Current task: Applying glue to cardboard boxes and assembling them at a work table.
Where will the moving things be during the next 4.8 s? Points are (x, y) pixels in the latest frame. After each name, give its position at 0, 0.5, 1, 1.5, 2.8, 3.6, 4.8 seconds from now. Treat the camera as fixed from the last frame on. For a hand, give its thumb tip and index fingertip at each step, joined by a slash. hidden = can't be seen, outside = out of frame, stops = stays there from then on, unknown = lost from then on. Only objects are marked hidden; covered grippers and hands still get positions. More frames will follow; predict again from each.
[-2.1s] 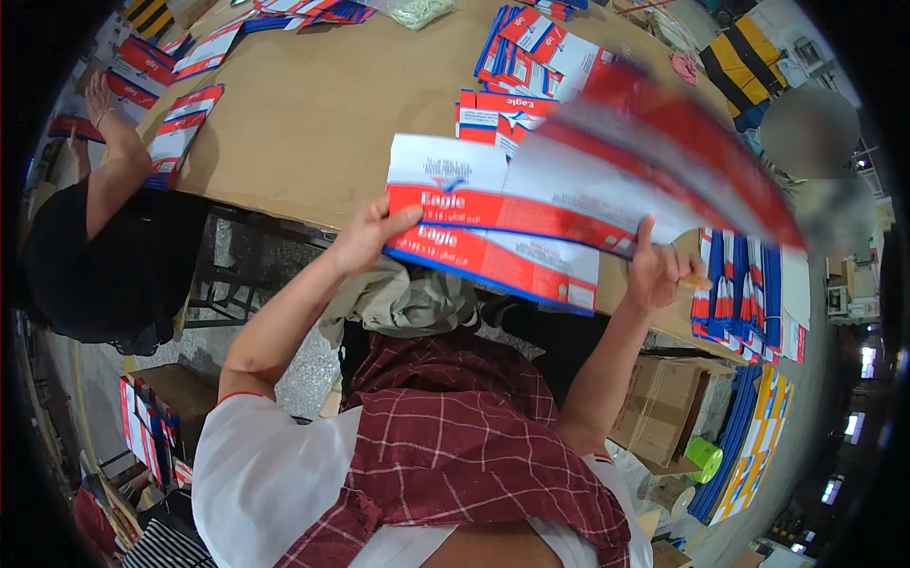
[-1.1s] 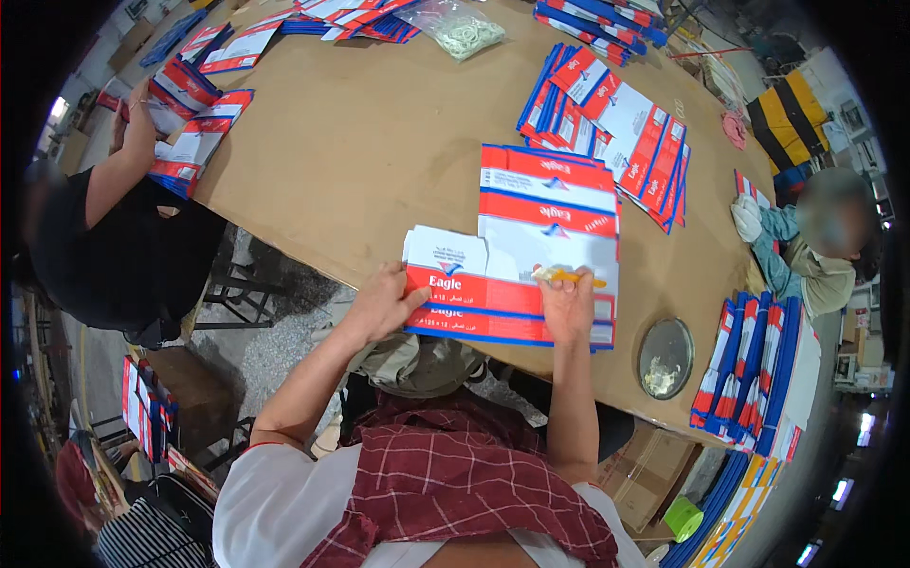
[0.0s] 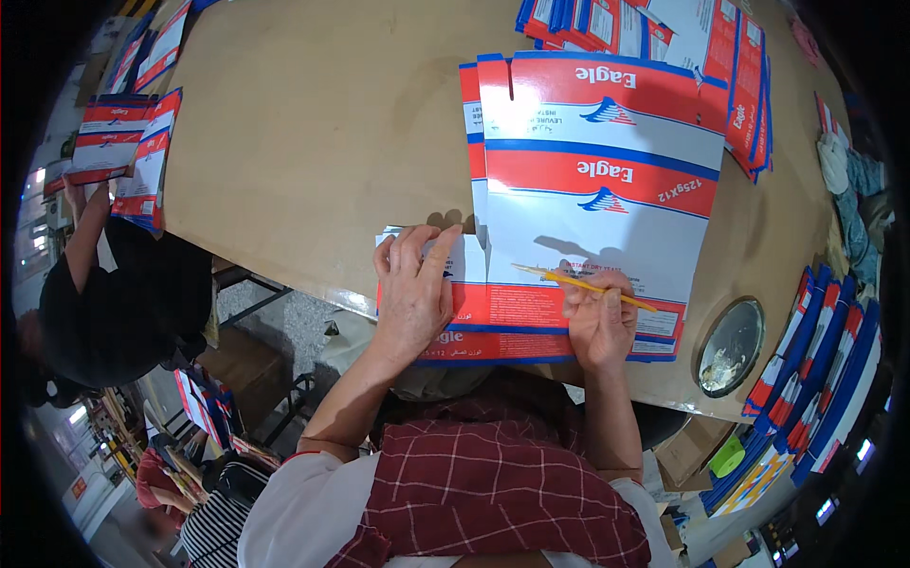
stack of red, white and blue box blanks: (583, 216) (588, 206) (584, 211) (594, 215) (594, 211) (563, 204) (591, 221)
yellow glue brush: (586, 285) (583, 285) (585, 291) (542, 318) (744, 413) (731, 373) (542, 301)
left hand: (429, 279)/(449, 228) (434, 274)/(450, 222) (434, 284)/(441, 283) (439, 287)/(437, 292) (437, 274)/(435, 278) (407, 264)/(402, 272) (442, 275)/(435, 280)
right hand: (614, 296)/(595, 284) (605, 292)/(591, 282) (592, 294)/(592, 287) (524, 320)/(535, 316) (746, 415)/(752, 420) (735, 367)/(725, 377) (519, 291)/(534, 298)

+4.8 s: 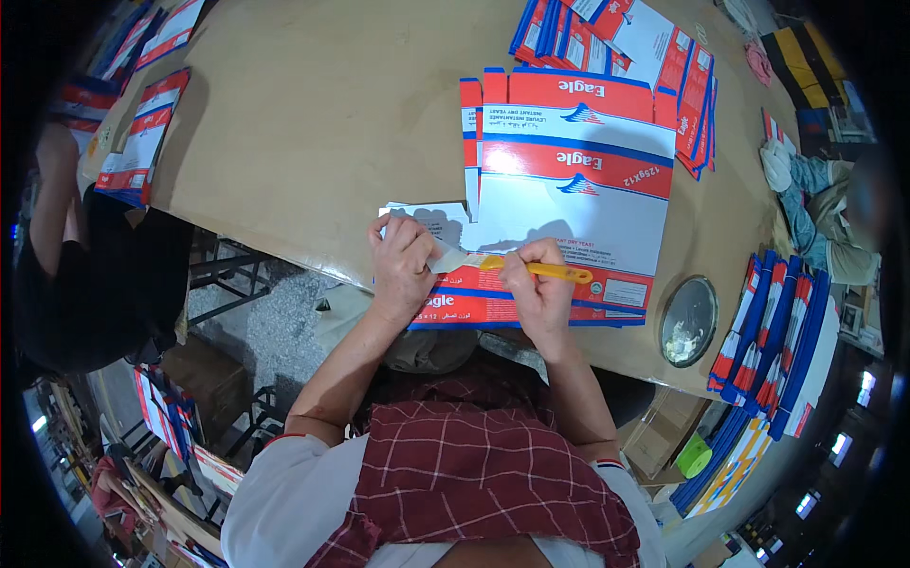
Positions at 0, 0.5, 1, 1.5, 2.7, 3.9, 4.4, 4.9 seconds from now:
stack of red, white and blue box blanks: (563, 206) (563, 203) (560, 206) (562, 204) (572, 205) (536, 190) (543, 188) (562, 193)
yellow glue brush: (526, 267) (504, 275) (503, 285) (530, 264) (548, 245) (502, 231) (588, 317) (653, 349)
left hand: (433, 254)/(429, 255) (435, 253)/(433, 256) (435, 252)/(431, 256) (436, 253)/(430, 254) (440, 259)/(430, 254) (408, 233)/(401, 238) (413, 231)/(410, 233) (436, 224)/(435, 225)
right hand: (507, 257)/(519, 266) (487, 265)/(504, 271) (484, 277)/(501, 282) (509, 253)/(517, 264) (537, 235)/(540, 252) (494, 221)/(501, 237) (580, 302)/(578, 295) (645, 343)/(659, 329)

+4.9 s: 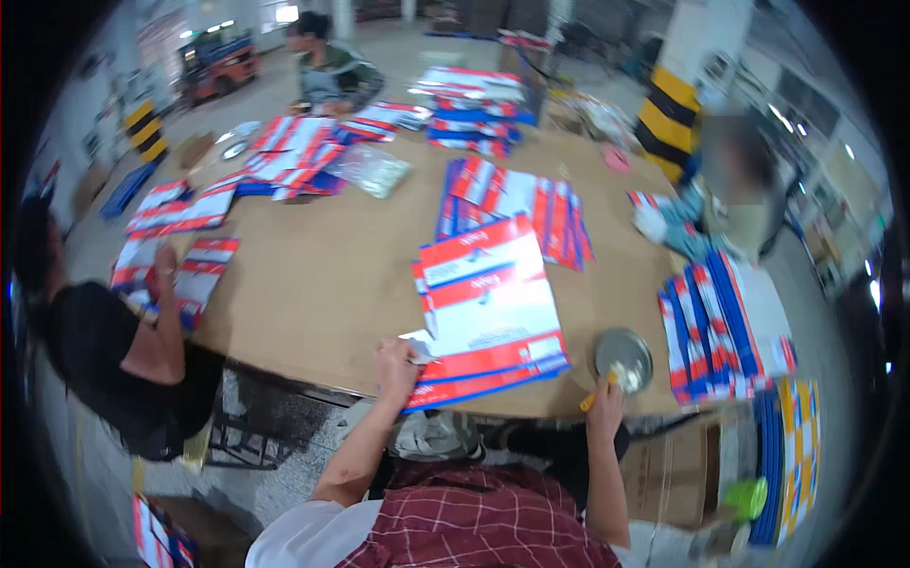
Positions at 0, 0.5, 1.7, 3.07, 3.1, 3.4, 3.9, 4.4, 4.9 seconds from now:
stack of red, white and blue box blanks: (486, 315) (464, 320) (469, 315) (478, 321) (478, 321) (472, 312) (475, 293) (485, 302) (477, 319)
left hand: (413, 359)/(412, 357) (423, 355)/(421, 354) (413, 352)/(415, 334) (400, 350)/(392, 339) (389, 351)/(379, 338) (393, 365)/(378, 354) (391, 330)/(378, 299) (399, 335)/(394, 315) (433, 323)/(423, 299)
right hand: (599, 395)/(603, 379) (600, 388)/(604, 375) (542, 336)/(545, 336) (539, 340)/(540, 336) (540, 340)/(540, 337) (541, 344)/(544, 331) (550, 319)/(553, 300) (539, 347)/(549, 332) (525, 352)/(527, 351)

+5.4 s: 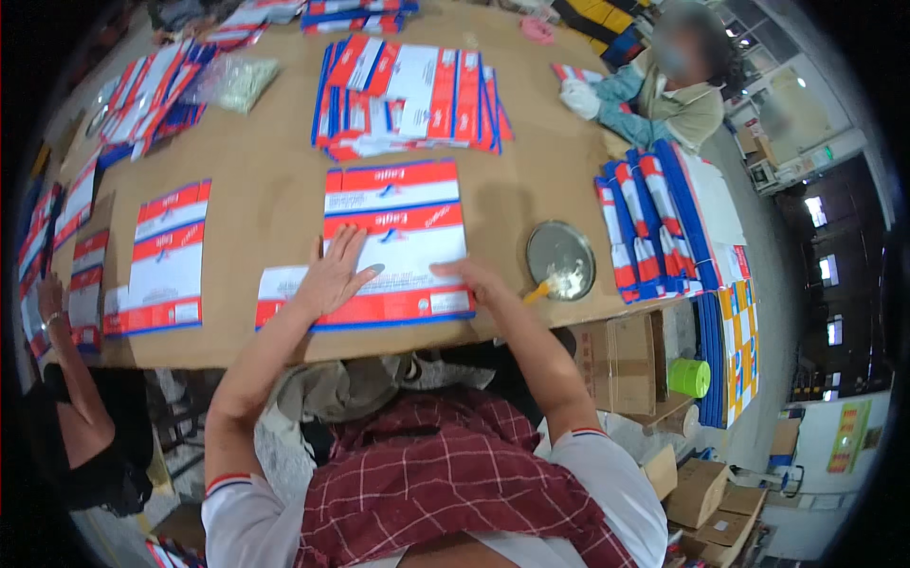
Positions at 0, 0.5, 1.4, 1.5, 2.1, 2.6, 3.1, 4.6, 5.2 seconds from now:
stack of red, white and blue box blanks: (394, 247) (479, 157) (563, 103) (568, 100) (571, 113) (599, 96) (658, 50) hidden hidden
stack of red, white and blue box blanks: (412, 82) (412, 82) (412, 82) (412, 82) (412, 82) (412, 82) (412, 82) (467, 53) (376, 122)
left hand: (368, 269)/(358, 231) (266, 324)/(230, 287) (460, 254)/(461, 228) (465, 250)/(465, 225) (463, 255)/(466, 239) (471, 260)/(473, 239) (458, 255)/(461, 235) (420, 147)/(410, 136) (319, 215)/(322, 204)
right hand: (432, 270)/(432, 262) (475, 241)/(466, 229) (569, 133)/(566, 134) (578, 136)/(575, 136) (574, 142)/(569, 136) (605, 137)/(596, 132) (535, 119)/(534, 125) (493, 97)/(482, 95) (438, 164)/(422, 159)

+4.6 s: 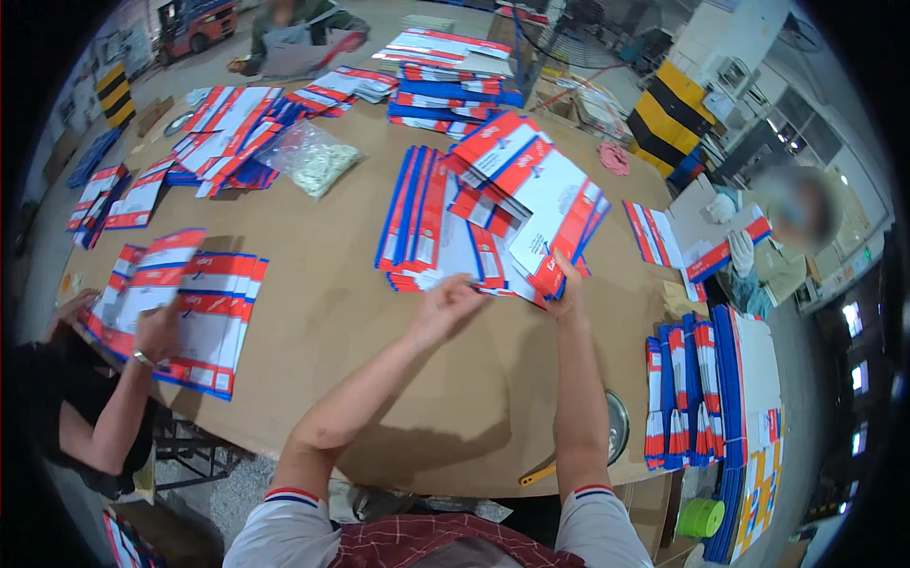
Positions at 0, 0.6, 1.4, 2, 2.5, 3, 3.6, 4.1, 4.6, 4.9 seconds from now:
yellow glue brush: (542, 473) (542, 473) (542, 473) (542, 473) (542, 473) (542, 473) (567, 463) (625, 463) (608, 454) (607, 457)
stack of red, white and blue box blanks: (537, 199) (420, 279) (395, 390) (412, 350) (519, 258) (519, 251) stops
flat Eagle box blank: hidden hidden hidden hidden hidden (468, 270) (465, 413) (459, 414) stops
left hand: (474, 297)/(467, 278) (361, 353)/(367, 337) (301, 418)/(309, 389) (308, 390)/(297, 365) (449, 255)/(432, 226) (453, 275)/(461, 267) (349, 453)/(358, 435) (371, 408)/(363, 383) (354, 417)/(358, 394) (352, 419)/(355, 405)
right hand: (556, 249)/(546, 241) (489, 318)/(474, 304) (476, 387)/(502, 318) (464, 384)/(466, 367) (568, 278)/(573, 272) (596, 391)/(605, 377) (552, 472)/(554, 467) (629, 457)/(623, 456) (613, 448)/(609, 446) (607, 455)/(605, 449)

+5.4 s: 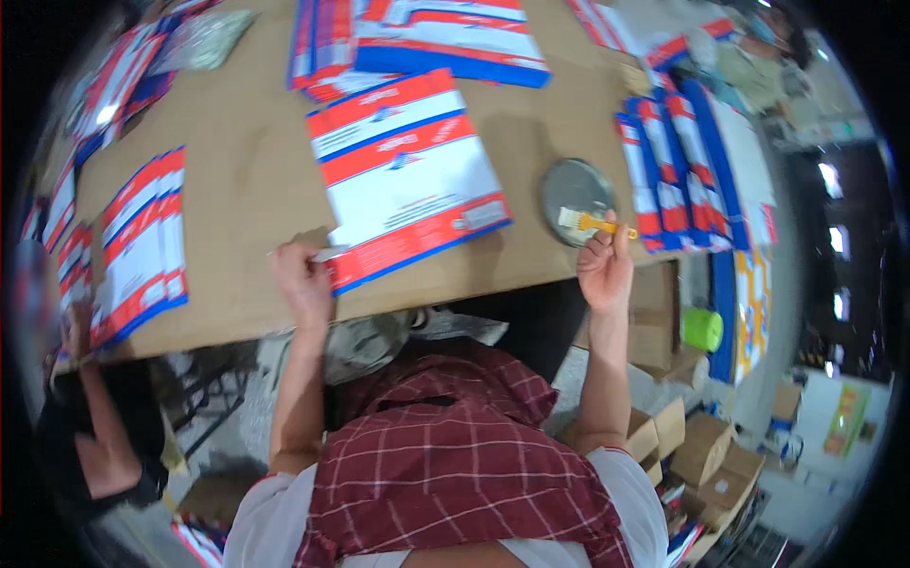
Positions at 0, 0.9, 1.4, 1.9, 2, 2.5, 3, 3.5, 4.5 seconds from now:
yellow glue brush: (597, 224) (365, 238) (351, 122) outside outside (699, 3) (832, 160) (592, 179) (538, 219)
flat Eagle box blank: (407, 182) (390, 131) (384, 211) (459, 157) stops
flat Eagle box blank: hidden (470, 176) (470, 176) (470, 176) (479, 182) (505, 210) (511, 237) (473, 268) (473, 290)
left hand: (314, 262)/(313, 258) (312, 269)/(313, 263) (299, 289)/(305, 275) (371, 183)/(322, 149) (388, 171)/(351, 127) (379, 177)/(378, 162) (386, 204)/(394, 176) (345, 203)/(357, 217) (361, 189)/(364, 175)
right hand: (628, 228)/(609, 214) (348, 244)/(360, 244) (340, 108)/(359, 133) outside/(287, 5) outside unknown

